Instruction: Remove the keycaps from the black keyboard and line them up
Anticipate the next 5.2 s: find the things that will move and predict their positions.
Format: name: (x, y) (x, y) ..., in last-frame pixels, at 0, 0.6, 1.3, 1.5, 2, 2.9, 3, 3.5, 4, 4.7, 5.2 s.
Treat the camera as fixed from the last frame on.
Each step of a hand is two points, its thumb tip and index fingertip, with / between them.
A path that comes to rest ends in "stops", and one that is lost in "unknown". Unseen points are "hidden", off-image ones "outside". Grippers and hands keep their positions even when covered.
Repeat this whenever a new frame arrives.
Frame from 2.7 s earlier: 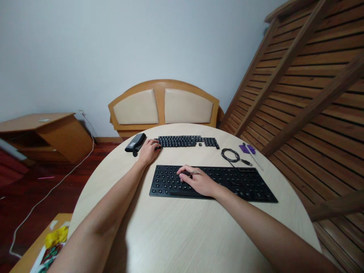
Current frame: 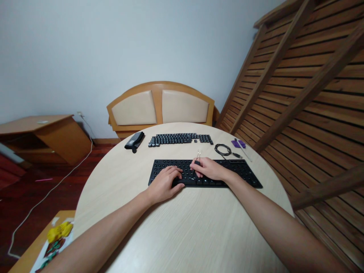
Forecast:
long black spacebar keycap: (183, 182) (183, 182) (182, 181) (182, 179) (174, 165) (172, 145) stops
left hand: (183, 185)/(182, 181) (185, 186)/(183, 182) (185, 185)/(183, 181) (184, 184)/(185, 177) (174, 168)/(177, 165) (171, 147)/(172, 146) (171, 147)/(173, 146) (165, 149)/(166, 146) (163, 146)/(164, 145) stops
right hand: (189, 166)/(192, 170) (186, 167)/(189, 173) (188, 161)/(189, 170) stops

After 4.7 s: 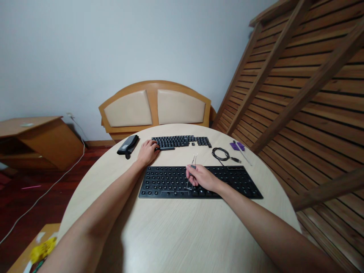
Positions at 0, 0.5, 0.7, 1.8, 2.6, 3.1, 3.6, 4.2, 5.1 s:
black keyboard: (200, 182) (200, 182) (200, 182) (184, 185) stops
wire keycap puller: (193, 168) (193, 168) (193, 168) (185, 173) (188, 182) (185, 179) stops
left hand: (158, 151)/(159, 148) (158, 151)/(159, 147) (161, 151)/(163, 148) (180, 204)/(181, 185) (180, 202)/(177, 192) (179, 201)/(177, 194) (181, 201)/(179, 194) stops
right hand: (185, 165)/(188, 177) (185, 165)/(188, 177) (184, 165)/(187, 177) (178, 177)/(181, 182) (180, 184)/(181, 191) (180, 181)/(180, 186) (181, 178)/(180, 184) (181, 176)/(180, 182) (183, 171)/(182, 178)

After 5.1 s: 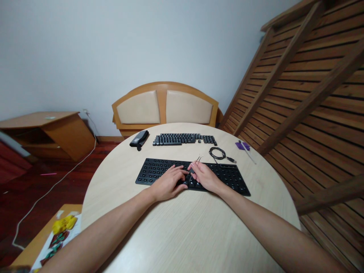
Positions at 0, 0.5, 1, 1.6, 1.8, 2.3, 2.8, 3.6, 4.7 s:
wire keycap puller: (193, 170) (199, 163) (200, 163) (198, 166) (199, 166) (198, 166) (197, 167) (187, 169) (181, 170)
small black keycap: (187, 177) (184, 175) (184, 148) (185, 144) stops
left hand: (187, 187)/(186, 183) (186, 178)/(184, 175) (185, 150)/(187, 148) (185, 146)/(187, 145) (184, 146)/(186, 144) (184, 145)/(185, 144) (186, 145)/(187, 140) (189, 168)/(189, 171) (186, 173)/(186, 171)
right hand: (190, 162)/(189, 169) (197, 155)/(195, 163) (197, 156)/(194, 164) (196, 157)/(193, 166) (196, 158)/(193, 167) (195, 158)/(194, 168) (194, 159)/(192, 169) (186, 179)/(190, 176) (193, 190)/(190, 181)

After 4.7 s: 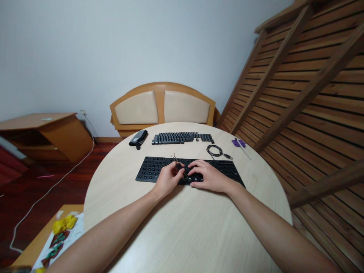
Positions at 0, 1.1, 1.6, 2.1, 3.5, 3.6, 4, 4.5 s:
small black keycap: hidden hidden hidden (188, 178) (190, 144) (189, 142) (187, 141) (186, 141)
left hand: (184, 169)/(184, 167) (182, 165)/(185, 171) (182, 169)/(183, 174) (183, 166)/(186, 172) (182, 163)/(183, 166) stops
right hand: (192, 185)/(189, 177) (190, 184)/(190, 179) (190, 184)/(190, 180) (189, 183)/(190, 180) (192, 145)/(191, 144) (191, 144)/(190, 143) (189, 143)/(187, 142) (188, 143)/(186, 140)

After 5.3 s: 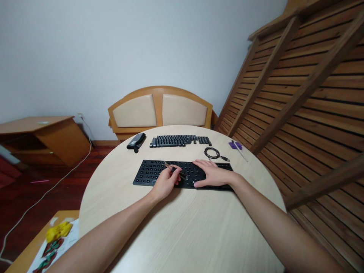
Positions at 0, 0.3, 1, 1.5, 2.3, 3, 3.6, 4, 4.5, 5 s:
black keyboard: (185, 174) (182, 176) (181, 178) stops
wire keycap puller: (173, 169) (176, 173) (179, 175) (177, 172) (175, 169) (176, 169) (176, 169) (176, 169) (177, 172) (177, 176)
small black keycap: hidden hidden hidden (186, 185) (190, 164) (189, 145) stops
left hand: (182, 168)/(182, 171) (183, 172)/(182, 176) (185, 178)/(188, 181) (183, 173)/(184, 178) (181, 168)/(184, 172) (182, 168)/(184, 172) (182, 167)/(184, 172) (183, 168)/(184, 172) (184, 172)/(185, 175) (182, 180)/(184, 181)
right hand: (195, 186)/(192, 162) (191, 193)/(188, 164) (189, 193)/(187, 185) (188, 194)/(188, 189) (192, 167)/(191, 164) (191, 147)/(190, 145) (189, 145)/(188, 143) (193, 152)/(190, 148) (199, 199)/(197, 183) (193, 197)/(193, 185)

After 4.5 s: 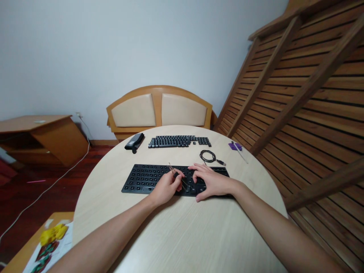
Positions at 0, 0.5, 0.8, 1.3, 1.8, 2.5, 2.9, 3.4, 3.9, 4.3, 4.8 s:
black keyboard: (180, 180) (178, 181) (178, 181) (178, 181) (178, 181) (177, 181) (177, 181) (177, 181) (177, 181) (177, 181) (173, 182)
small black keycap: hidden hidden hidden hidden (188, 190) (190, 172) (195, 149) (191, 145) stops
left hand: (183, 174)/(184, 177) (181, 182)/(183, 183) (184, 181)/(186, 181) (183, 179)/(179, 192) (182, 177)/(177, 191) (178, 169)/(177, 184) (179, 170)/(180, 182) (179, 170)/(180, 183) (179, 170)/(180, 182) (181, 171)/(181, 181) (181, 175)/(181, 180)
right hand: (198, 202)/(197, 185) (192, 200)/(192, 187) (191, 199)/(192, 190) (190, 199)/(191, 190) (190, 198)/(194, 191) (191, 175)/(193, 172) (196, 151)/(196, 149) (193, 146)/(193, 144) (193, 146)/(192, 143) (195, 163)/(195, 156) (193, 199)/(186, 173)

